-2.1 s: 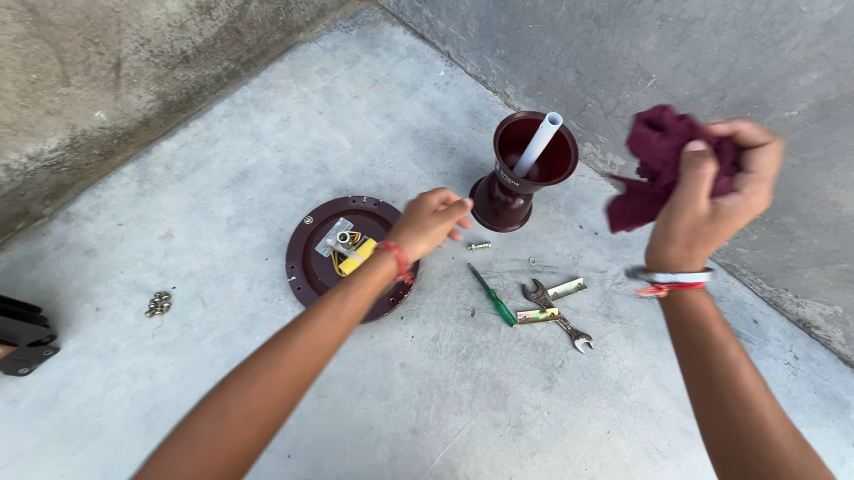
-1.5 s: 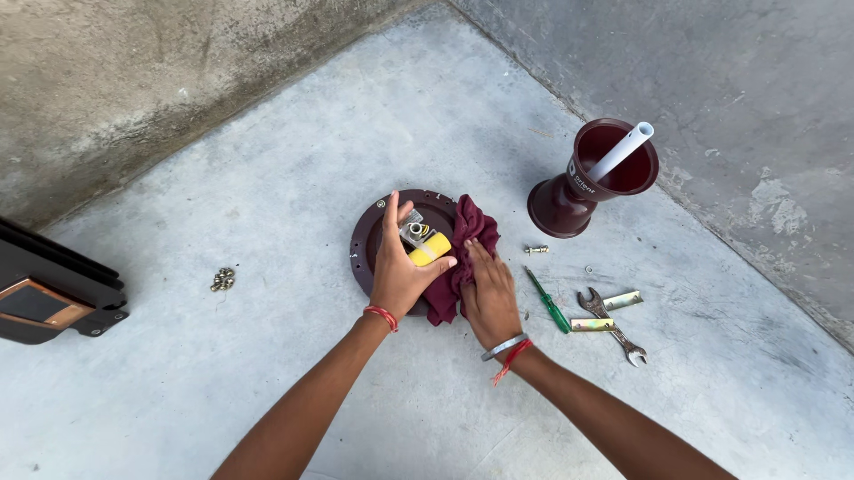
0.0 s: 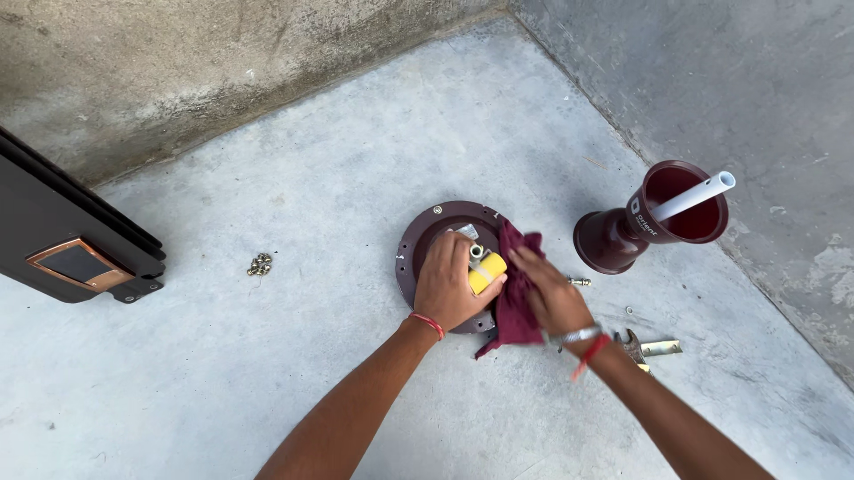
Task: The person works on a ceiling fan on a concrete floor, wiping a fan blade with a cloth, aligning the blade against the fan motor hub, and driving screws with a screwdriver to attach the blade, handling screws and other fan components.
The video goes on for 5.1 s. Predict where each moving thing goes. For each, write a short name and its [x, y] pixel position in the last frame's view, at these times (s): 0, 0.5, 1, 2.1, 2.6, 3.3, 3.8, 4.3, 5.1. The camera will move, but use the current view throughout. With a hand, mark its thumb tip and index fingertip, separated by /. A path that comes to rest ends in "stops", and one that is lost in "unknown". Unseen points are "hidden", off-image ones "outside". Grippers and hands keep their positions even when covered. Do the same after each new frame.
maroon cloth: [516, 293] [514, 264] [536, 345] [523, 298] [513, 259] [507, 283] [512, 316] [505, 234] [520, 266]
round maroon fan motor hub: [462, 267] [462, 260] [462, 254] [462, 255] [459, 256] [460, 253] [464, 254] stops
left hand: [501, 276]/[473, 244] [503, 264]/[473, 233] [464, 272]/[420, 197] [476, 278]/[439, 195] [457, 269]/[435, 183] [450, 222]/[429, 196] [456, 223]/[439, 204] [449, 247]/[451, 208] [485, 298]/[459, 209]
right hand: [529, 287]/[511, 248] [501, 219]/[493, 197] [529, 305]/[524, 279] [529, 285]/[516, 256] [496, 223]/[480, 195] [499, 215]/[486, 194] [520, 267]/[518, 235] [506, 255]/[517, 218] [517, 249]/[520, 233]

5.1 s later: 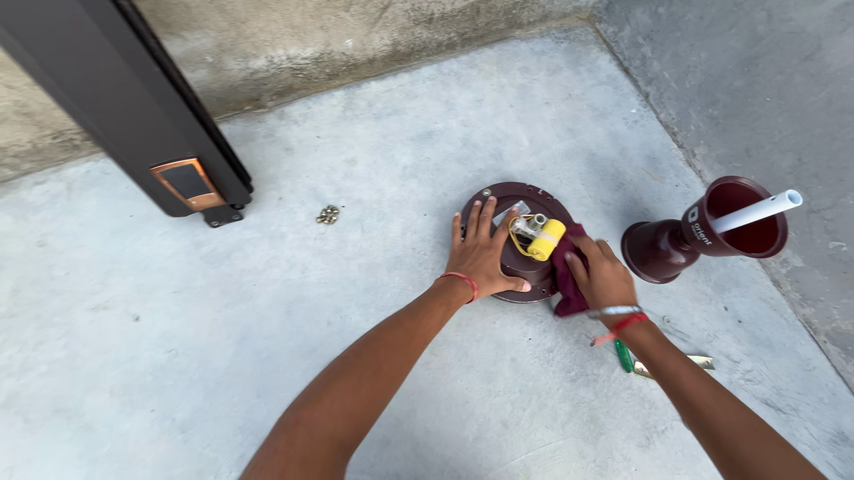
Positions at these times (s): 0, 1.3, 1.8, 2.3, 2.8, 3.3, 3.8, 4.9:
maroon cloth: [567, 269] [450, 164] [428, 147] [441, 145] [429, 177] [494, 79] [555, 66] [453, 104]
dark fan blade with copper trim: [113, 93] outside outside [455, 11] [428, 104] [459, 162] [453, 207] [454, 170]
left hand: [528, 295]/[517, 207] [228, 96]/[64, 61] [233, 102]/[53, 56] [412, 185]/[329, 87] [392, 113]/[436, 122] [433, 181]/[444, 169] [433, 220]/[435, 200] [432, 214]/[428, 195]
right hand: [567, 253]/[572, 238] [466, 123]/[458, 140] [446, 102]/[435, 123] [447, 84]/[442, 74] [399, 254]/[397, 177] [453, 163]/[479, 80] [538, 73]/[587, 4] [420, 173]/[424, 106]

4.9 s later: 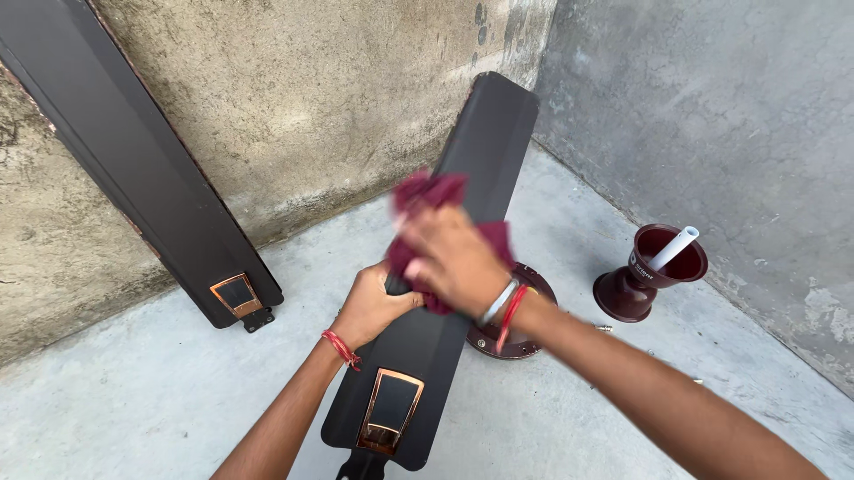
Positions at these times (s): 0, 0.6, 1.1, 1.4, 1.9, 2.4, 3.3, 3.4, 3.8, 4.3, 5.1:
maroon cloth: [430, 213] [471, 161] [505, 220] [463, 206] [508, 192] [536, 164] [418, 286] [415, 260] [468, 219] [565, 128] [471, 209]
dark fan blade with copper trim: [440, 260] [432, 283] [433, 219] [413, 201] [470, 172] [436, 212] [438, 244] [444, 229] [450, 244] [455, 272] [441, 265]
left hand: [429, 296]/[423, 282] [424, 313]/[419, 294] [410, 279]/[404, 257] [409, 236]/[384, 208] [477, 291]/[460, 220] [399, 243]/[389, 260] [395, 244]/[406, 261] [387, 236]/[402, 272] [401, 249]/[399, 277] [402, 260]/[387, 302] [385, 257]/[371, 294]
right hand: [415, 266]/[409, 219] [450, 237]/[467, 179] [543, 162]/[532, 171] [485, 166]/[461, 196] [481, 185]/[474, 177] [565, 137]/[561, 135] [404, 331]/[418, 282] [415, 306]/[421, 263] [456, 276]/[475, 252] [524, 143]/[562, 134] [447, 260]/[489, 269]

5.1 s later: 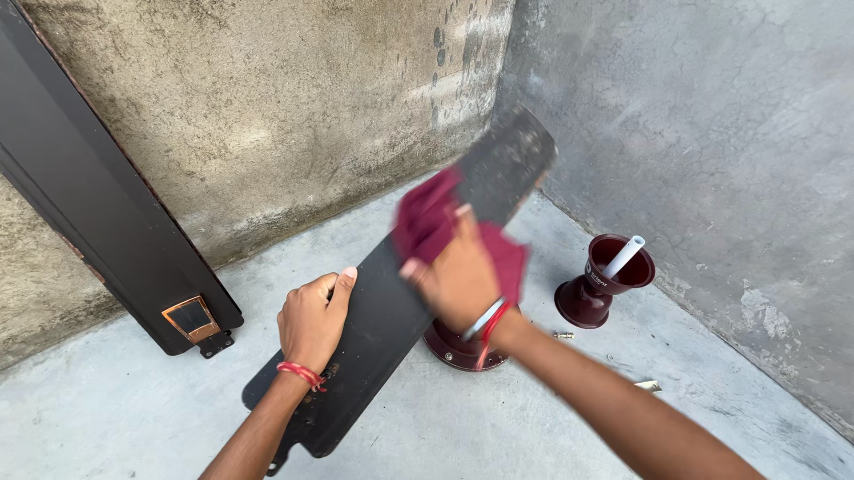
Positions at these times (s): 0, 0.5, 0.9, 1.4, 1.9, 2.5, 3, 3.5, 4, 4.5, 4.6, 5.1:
maroon cloth: [435, 224] [463, 202] [490, 246] [494, 263] [588, 168] [467, 277] [467, 281] [415, 316] [377, 335] [278, 403] [273, 410] [336, 376]
dark fan blade with copper trim: [407, 280] [395, 314] [383, 359] [384, 362] [379, 356] [374, 369] [372, 365] [379, 362] [387, 356] [391, 352] stops
left hand: [350, 274]/[336, 311] [342, 303]/[326, 344] [322, 347]/[317, 377] [331, 339]/[319, 355] [427, 362]/[412, 308] [438, 376]/[417, 322] [445, 373]/[411, 314] [426, 341]/[416, 328] [397, 342]/[381, 322] [288, 394]/[271, 389] [284, 384]/[262, 378] [340, 374]/[324, 356]
right hand: [413, 275]/[454, 282] [487, 220]/[475, 191] [486, 247]/[496, 238] [491, 266]/[497, 256] [626, 145]/[619, 136] [476, 281]/[477, 270] [481, 289]/[466, 273] [456, 300]/[452, 272] [458, 297]/[453, 271] stops

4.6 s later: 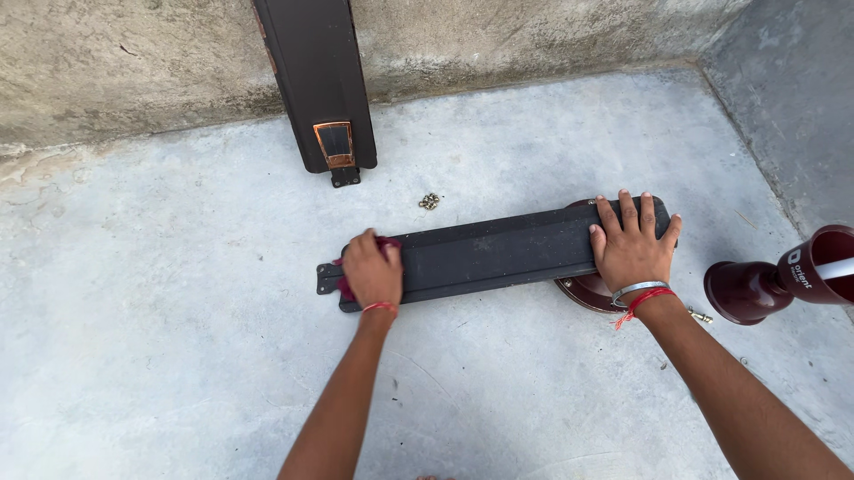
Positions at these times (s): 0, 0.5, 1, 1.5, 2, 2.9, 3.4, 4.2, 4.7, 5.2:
maroon cloth: [374, 259] [439, 254] [510, 246] [407, 248] [397, 267] [337, 279] [349, 286] [324, 292] [306, 297] [315, 299]
left hand: [390, 241]/[371, 227] [443, 253]/[433, 230] [514, 244]/[502, 223] [416, 241]/[397, 232] [403, 267]/[392, 245] [357, 252]/[351, 249] [350, 266]/[347, 261] [332, 277]/[328, 270] [328, 274]/[325, 268] [338, 275]/[336, 270]

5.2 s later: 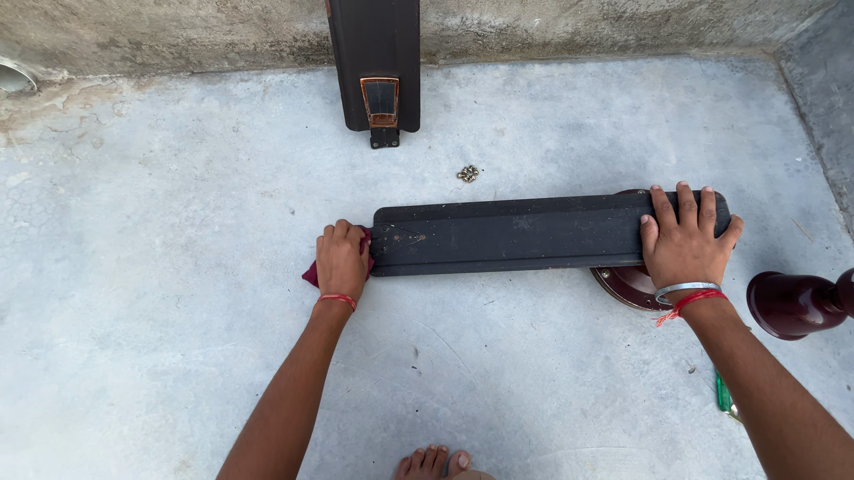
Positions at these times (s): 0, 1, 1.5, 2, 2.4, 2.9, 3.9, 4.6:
maroon cloth: [340, 260] [417, 275] [386, 281] [516, 262] [396, 275] [522, 245] [517, 243] [519, 234]
left hand: [365, 239]/[363, 234] [431, 262]/[425, 260] [400, 267]/[395, 263] [535, 261]/[530, 253] [411, 258]/[406, 255] [529, 209]/[525, 216] [515, 278]/[482, 202] [516, 280]/[484, 203]
right hand: [649, 219]/[658, 189] [649, 220]/[658, 189] [646, 221]/[656, 189] [647, 220]/[657, 190] [645, 219]/[654, 189] [638, 211]/[654, 178] [510, 263]/[516, 226] [500, 253]/[511, 223]

